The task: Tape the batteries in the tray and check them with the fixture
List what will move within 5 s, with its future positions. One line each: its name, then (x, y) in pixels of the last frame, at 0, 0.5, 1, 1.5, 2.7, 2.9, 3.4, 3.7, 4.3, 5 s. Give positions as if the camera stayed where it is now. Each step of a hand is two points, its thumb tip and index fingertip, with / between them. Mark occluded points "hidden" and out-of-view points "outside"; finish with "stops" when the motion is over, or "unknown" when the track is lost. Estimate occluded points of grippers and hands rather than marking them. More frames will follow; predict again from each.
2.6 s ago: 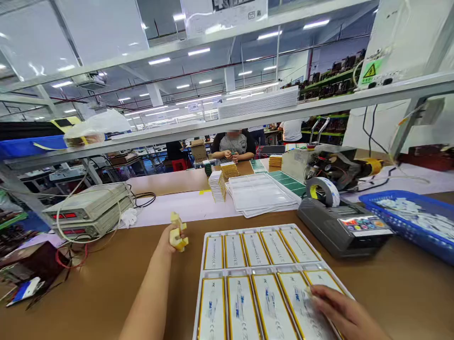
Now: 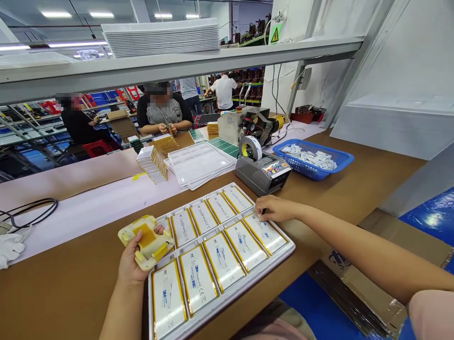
cream and yellow plastic fixture: (146, 241) (147, 241) (147, 241) (148, 241) (149, 242) (149, 242) (149, 249) (147, 250) (149, 244) (150, 246)
white 3M tape backing strips: (265, 230) (264, 230) (264, 230) (266, 229) (249, 242) (249, 242) (250, 244) (250, 247) (242, 245) (227, 259)
thin black pry tool: (263, 212) (264, 214) (263, 213) (265, 211) (245, 224) (245, 223) (244, 228) (244, 231) (240, 225) (223, 240)
left hand: (145, 235)/(153, 223) (147, 234)/(154, 223) (148, 235)/(155, 225) (148, 234)/(156, 224) (149, 235)/(158, 226) (149, 236)/(158, 227) (145, 239)/(156, 231) (143, 240)/(156, 232) stops
right hand: (261, 219)/(260, 218) (263, 224)/(262, 221) (261, 223)/(262, 219) (264, 223)/(265, 219) (243, 235)/(246, 231) (244, 237)/(246, 232) (242, 239)/(245, 237) (243, 242)/(245, 239) (234, 241)/(239, 236) (222, 256)/(225, 247)

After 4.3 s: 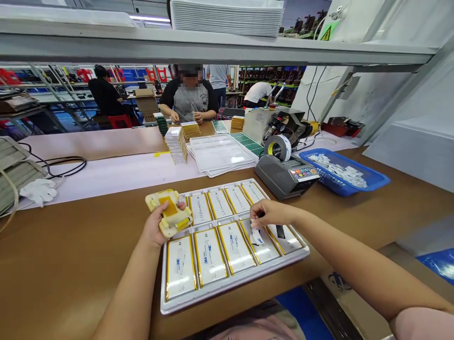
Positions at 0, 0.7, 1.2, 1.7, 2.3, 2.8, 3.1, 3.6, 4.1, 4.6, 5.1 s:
white 3M tape backing strips: (256, 233) (237, 243) (237, 248) (214, 248) (213, 254) (211, 268) (187, 266) (187, 296) (354, 162) hidden hidden
thin black pry tool: (260, 214) (238, 225) (238, 229) (216, 228) (214, 234) (213, 242) (192, 242) (188, 261) hidden hidden hidden
left hand: (170, 204)/(178, 200) (171, 205)/(179, 203) (172, 205)/(179, 203) (172, 206)/(181, 205) (172, 205)/(181, 205) (172, 207)/(181, 207) (170, 208)/(179, 206) (160, 206)/(173, 203) (165, 201)/(172, 194) (165, 200)/(176, 193) (167, 199)/(177, 192)
right hand: (252, 227)/(256, 224) (235, 238)/(239, 231) (235, 245)/(239, 237) (211, 240)/(216, 234) (210, 248)/(214, 240) (204, 260)/(210, 251) (185, 254)/(192, 247) (182, 291)/(189, 277) (355, 152)/(359, 163) (295, 202)/(296, 208) (292, 216)/(290, 219)

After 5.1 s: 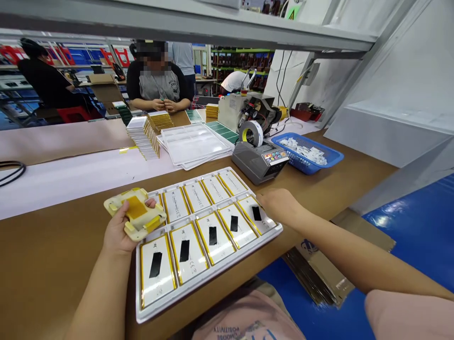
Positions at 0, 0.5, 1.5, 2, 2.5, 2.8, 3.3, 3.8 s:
cream and yellow plastic fixture: (135, 212) (136, 211) (127, 234) (134, 227) (128, 231) (124, 229) (131, 226) (123, 234)
silver battery with black tape: (257, 214) (257, 214) (135, 217) (135, 213) (127, 218) (121, 217) (129, 215) (124, 221)
plain silver battery with yellow edges: (232, 182) (232, 182) (232, 182) (232, 182) (232, 182) (232, 182) (232, 182) (152, 195)
left hand: (130, 202)/(143, 193) (131, 201)/(145, 195) (92, 217)/(129, 201) (102, 209)/(132, 198) (102, 208)/(130, 204) (96, 210)/(127, 203) (100, 208)/(133, 199) (89, 217)/(127, 206)
right hand: (264, 201)/(263, 204) (263, 205)/(265, 206) (145, 203)/(153, 203) (234, 173)/(238, 174) (232, 179)/(227, 187) (232, 175)/(230, 182) (226, 178)/(231, 183) (158, 185)/(159, 190)

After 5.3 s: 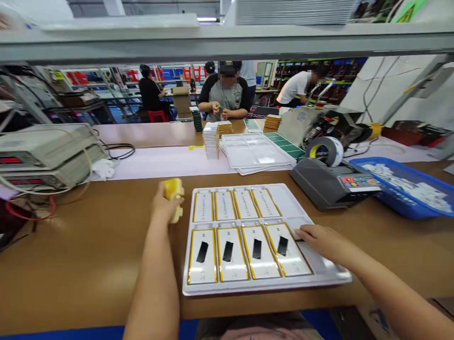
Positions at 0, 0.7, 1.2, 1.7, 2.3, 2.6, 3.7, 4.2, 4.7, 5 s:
cream and yellow plastic fixture: (174, 198) (170, 196) (191, 208) (193, 204) (191, 206) (191, 212) hidden (166, 205) (174, 200) (203, 207)
silver battery with black tape: (287, 249) (228, 217) (189, 196) (189, 194) (185, 196) (183, 201) hidden hidden hidden hidden
plain silver battery with yellow edges: (265, 202) (265, 202) (265, 202) (265, 202) (258, 200) (198, 189) hidden hidden hidden hidden
thin black pry tool: (299, 240) hidden hidden (272, 192) hidden hidden (270, 226) stops
left hand: (176, 192)/(167, 185) (176, 199)/(163, 188) (176, 188)/(193, 184) (171, 186)/(193, 182) (172, 188)/(193, 184) (173, 189)/(195, 185) unknown

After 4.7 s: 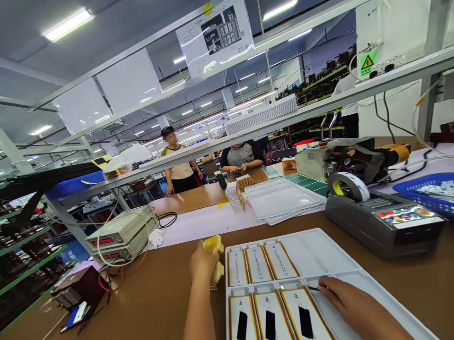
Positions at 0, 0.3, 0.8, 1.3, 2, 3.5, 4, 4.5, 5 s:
cream and yellow plastic fixture: (214, 257) (239, 263) (239, 263) (238, 263) (237, 263) (237, 259) (233, 265) (235, 268) (234, 272)
silver battery with black tape: (306, 317) (306, 317) (306, 317) (306, 317) (306, 317) (259, 251) (228, 255) (229, 258) (229, 260)
plain silver battery with yellow edges: (280, 260) (280, 260) (280, 260) (280, 260) (280, 260) (280, 260) (280, 260) (280, 260) (244, 245)
thin black pry tool: (316, 289) (316, 285) (312, 286) (316, 301) (311, 297) hidden (278, 238) (291, 251) (280, 254)
left hand: (217, 254)/(209, 245) (237, 252)/(244, 254) (231, 247)/(244, 249) (223, 246)/(242, 246) (224, 247)/(241, 250) (225, 246)/(244, 244) (216, 247)/(232, 242) stops
right hand: (321, 284)/(319, 290) (320, 281)/(323, 290) (313, 282)/(320, 292) (321, 292)/(327, 305) (318, 291)/(322, 302) (263, 244)/(267, 252) (277, 232)/(283, 236) (288, 246)/(293, 249) (247, 240)/(250, 245)

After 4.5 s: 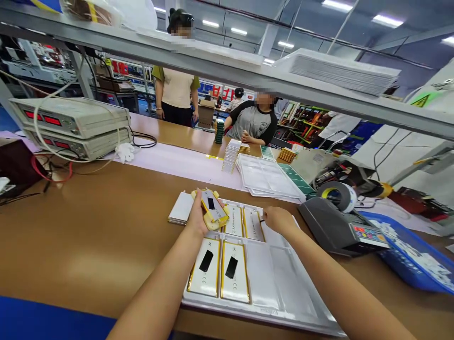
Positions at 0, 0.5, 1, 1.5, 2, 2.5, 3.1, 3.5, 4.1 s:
cream and yellow plastic fixture: (213, 214) (212, 217) (205, 212) (179, 199) (185, 200) (190, 198) (213, 203) (215, 202) (210, 203)
plain silver battery with yellow edges: (253, 224) (234, 199) (208, 200) (184, 193) hidden hidden hidden hidden hidden
silver battery with black tape: (233, 270) (233, 270) (233, 270) (233, 270) (233, 270) (233, 270) (233, 270) (233, 270) (242, 262)
thin black pry tool: (262, 219) (255, 218) (246, 217) (248, 219) (250, 216) (249, 214) (250, 224) (250, 260) hidden
left hand: (200, 189)/(217, 193) (202, 190)/(221, 194) (197, 192)/(212, 188) (187, 190)/(187, 185) (195, 206)/(181, 182) (196, 199)/(190, 189) (213, 192)/(220, 195) (213, 191)/(221, 195) (208, 195)/(217, 195)
right hand: (264, 214)/(265, 218) (239, 196)/(237, 201) (249, 210)/(251, 218) (253, 214)/(251, 219) (254, 212)/(252, 219) (254, 211)/(252, 215) (256, 221)/(254, 224) (262, 261)/(254, 261) (246, 254)/(249, 262)

